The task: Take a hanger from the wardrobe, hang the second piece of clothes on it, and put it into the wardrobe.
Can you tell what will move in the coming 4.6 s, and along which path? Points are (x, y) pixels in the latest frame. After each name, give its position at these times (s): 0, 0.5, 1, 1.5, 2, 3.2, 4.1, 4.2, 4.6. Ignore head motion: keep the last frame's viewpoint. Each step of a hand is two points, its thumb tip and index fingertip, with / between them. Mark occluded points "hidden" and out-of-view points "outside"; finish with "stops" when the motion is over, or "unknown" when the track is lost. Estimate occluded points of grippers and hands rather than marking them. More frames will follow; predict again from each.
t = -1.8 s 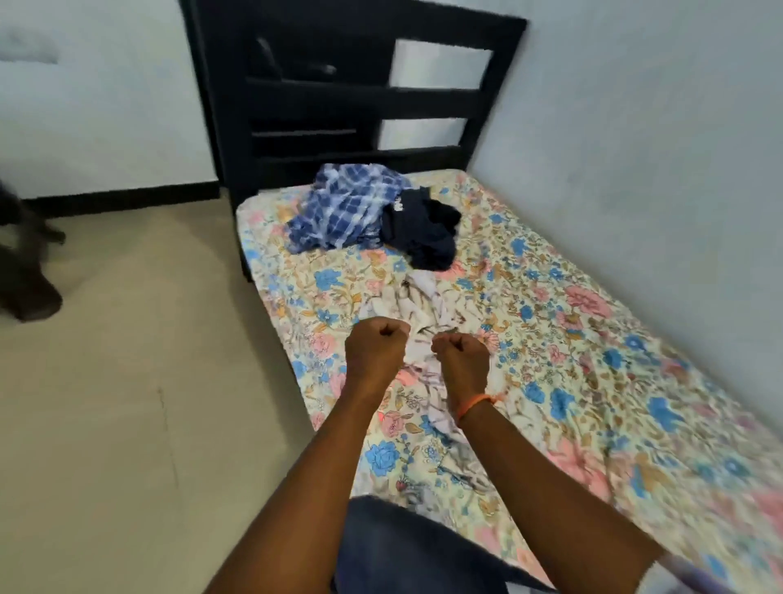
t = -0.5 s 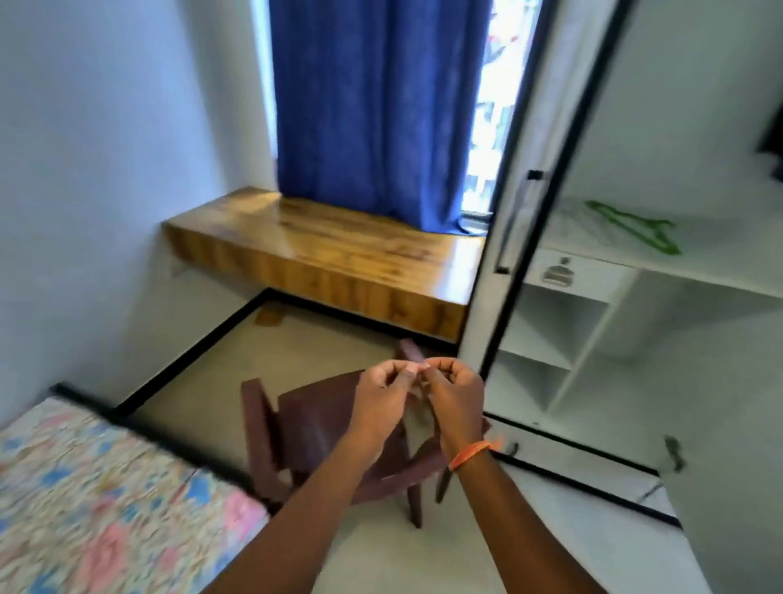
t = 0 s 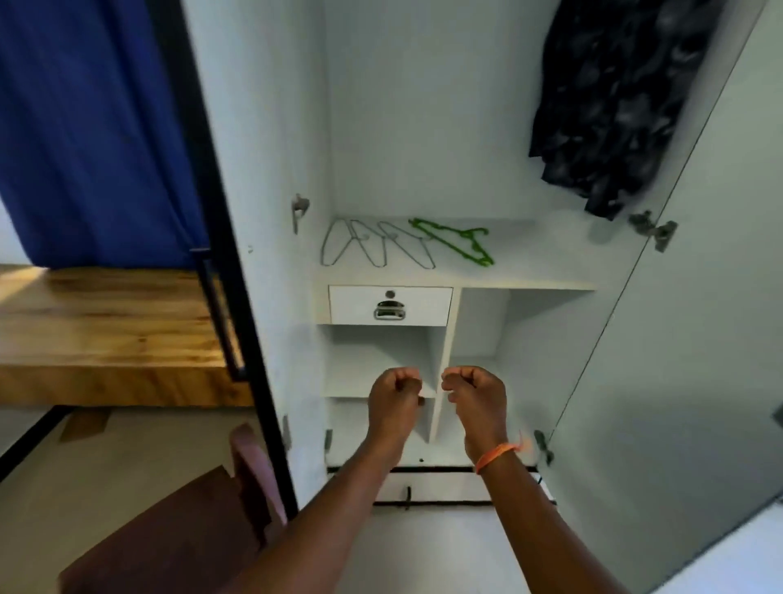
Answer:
wire hanger: (407, 244) (407, 244) (410, 236) (411, 237) (427, 213) (443, 233) (288, 415) (265, 501) outside
left hand: (414, 381)/(422, 378) (433, 271)/(432, 268) (433, 255)/(426, 257) (435, 267)/(427, 270) (444, 246)/(432, 246) (421, 242)/(415, 257) (378, 435)/(368, 423) (364, 512)/(351, 501) outside
right hand: (446, 382)/(441, 380) (449, 265)/(443, 264) (426, 236)/(431, 235) (421, 234)/(424, 234) (435, 202)/(437, 208) (453, 208)/(456, 216) (360, 354)/(341, 368) (345, 414)/(313, 434) outside

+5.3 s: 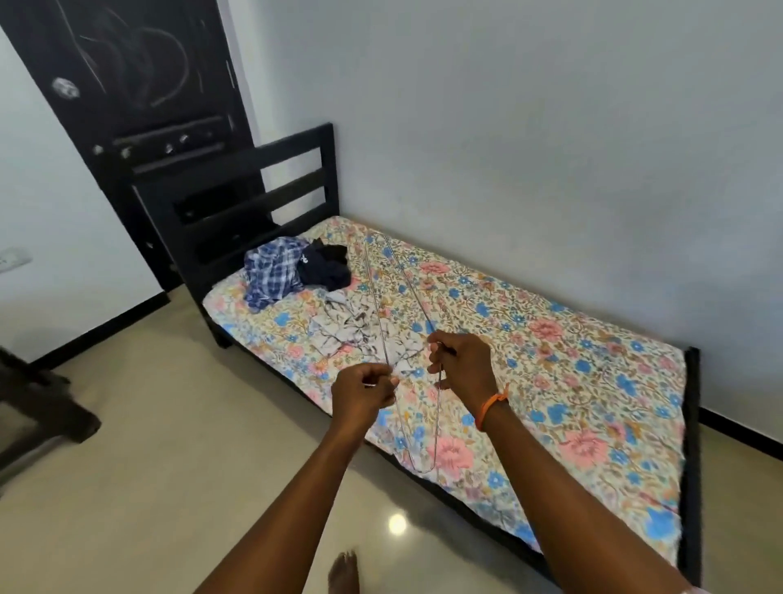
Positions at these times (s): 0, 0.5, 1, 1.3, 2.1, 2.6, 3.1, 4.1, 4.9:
wire hanger: (407, 343) (357, 234) (362, 257) (370, 262) (346, 197) (332, 145) (323, 143) (316, 95) hidden
white patterned shirt: (357, 331) (357, 331) (361, 328) (361, 334) (346, 249) (322, 170) (313, 176) (298, 182) (451, 313)
left hand: (393, 380)/(392, 376) (328, 277)/(331, 279) (334, 294)/(328, 308) (331, 306)/(319, 311) (328, 198)/(329, 203) (316, 124)/(320, 130) (289, 120)/(288, 122) (280, 109)/(279, 103) (438, 296)/(448, 305)
right hand: (438, 350)/(429, 345) (375, 243)/(367, 246) (372, 263)/(368, 263) (377, 273)/(372, 271) (354, 205)/(350, 206) (353, 169)/(347, 161) (345, 161)/(339, 151) (314, 115)/(315, 112) (493, 156)/(497, 146)

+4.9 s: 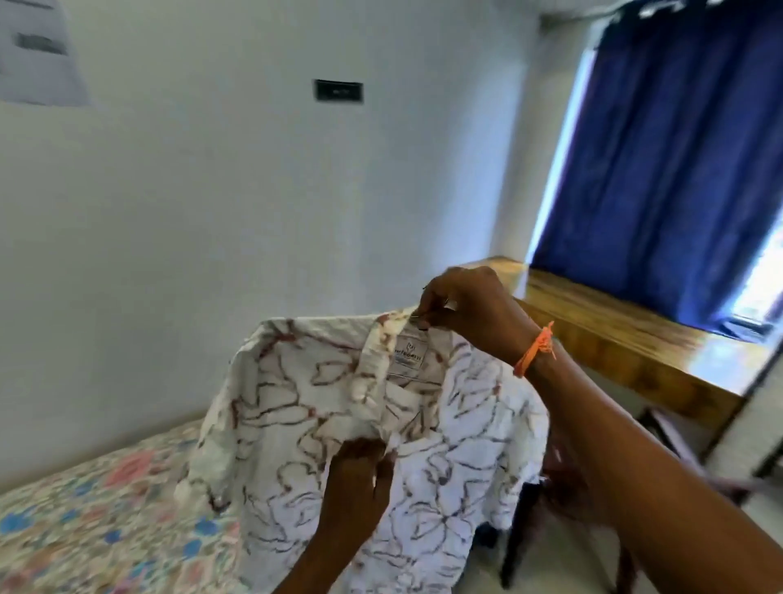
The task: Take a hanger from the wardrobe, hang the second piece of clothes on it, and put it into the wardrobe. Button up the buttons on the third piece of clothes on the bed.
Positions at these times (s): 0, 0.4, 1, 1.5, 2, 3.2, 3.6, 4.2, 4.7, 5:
white patterned shirt: (379, 459) (741, 487) outside outside outside outside outside outside outside outside
left hand: (393, 453)/(391, 452) (661, 399)/(650, 394) outside outside outside outside outside outside outside outside
right hand: (420, 321)/(425, 314) (674, 354)/(680, 344) outside outside outside unknown

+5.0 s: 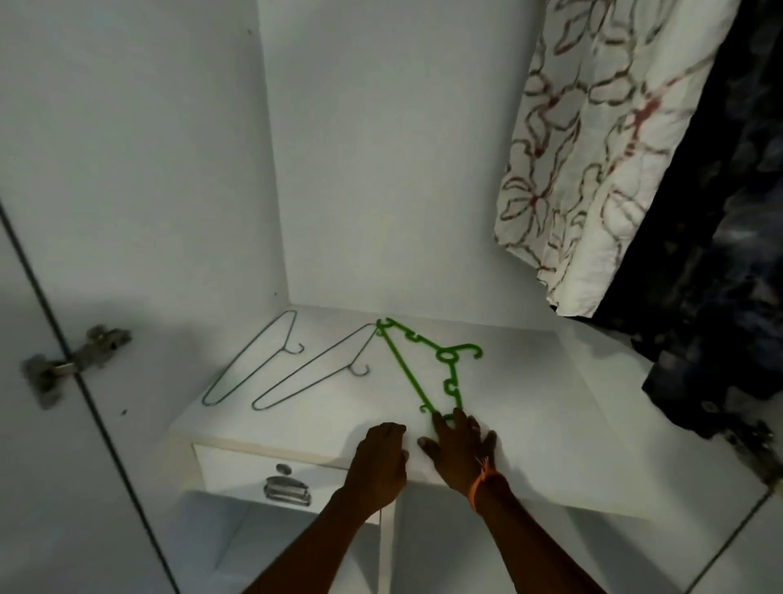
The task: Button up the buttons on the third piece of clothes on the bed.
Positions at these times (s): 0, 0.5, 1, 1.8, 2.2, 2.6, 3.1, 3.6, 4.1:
green plastic hanger: (428, 365) (449, 390) (424, 475) hidden hidden hidden hidden hidden hidden
left hand: (405, 446)/(400, 419) (407, 437)/(403, 445) (342, 559)/(360, 536) unknown
right hand: (422, 436)/(437, 411) (423, 450)/(439, 448) (439, 542)/(446, 535) unknown

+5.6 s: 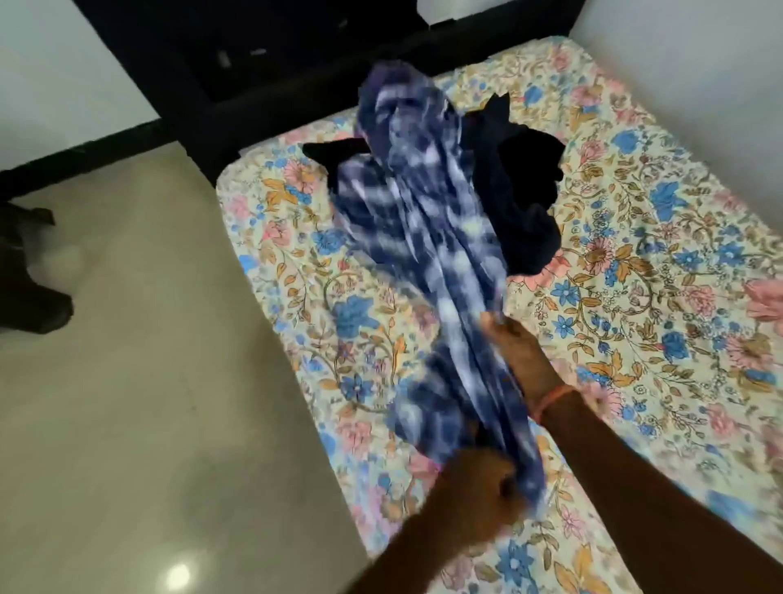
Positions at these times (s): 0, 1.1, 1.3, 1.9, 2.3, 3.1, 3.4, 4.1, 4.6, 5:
blue plaid shirt: (440, 263) (501, 503) (505, 530) outside outside outside outside outside outside outside
left hand: (515, 478)/(495, 495) outside outside outside unknown
right hand: (472, 323)/(469, 327) (480, 505)/(475, 493) (569, 570)/(598, 589) outside outside unknown

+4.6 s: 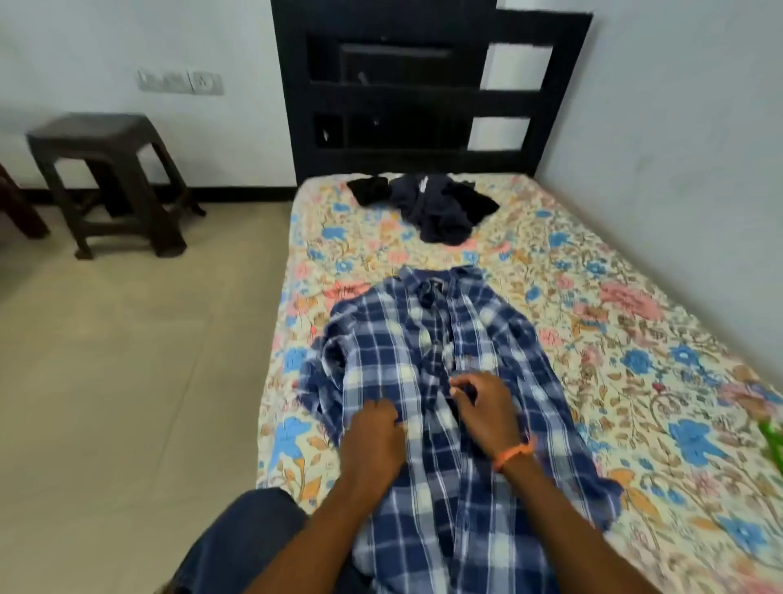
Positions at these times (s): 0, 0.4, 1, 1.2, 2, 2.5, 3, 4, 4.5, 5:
blue plaid shirt: (440, 410) (446, 436) (442, 452) (448, 443) (444, 455) stops
left hand: (398, 425)/(393, 430) (445, 500)/(426, 514) (470, 485)/(471, 500) (508, 539)/(519, 536) (492, 533)/(488, 548) (503, 534)/(503, 545) (494, 534)/(493, 548) (499, 542)/(504, 554) (495, 533)/(496, 543) (508, 543)/(504, 551)
right hand: (457, 393)/(453, 391) (455, 500)/(481, 510) (495, 526)/(492, 544) (529, 549)/(528, 544) (574, 518)/(567, 525) (522, 546)/(515, 555) (522, 553)/(523, 543) (519, 555)/(522, 549) (516, 556)/(509, 547) (502, 554)/(509, 561)

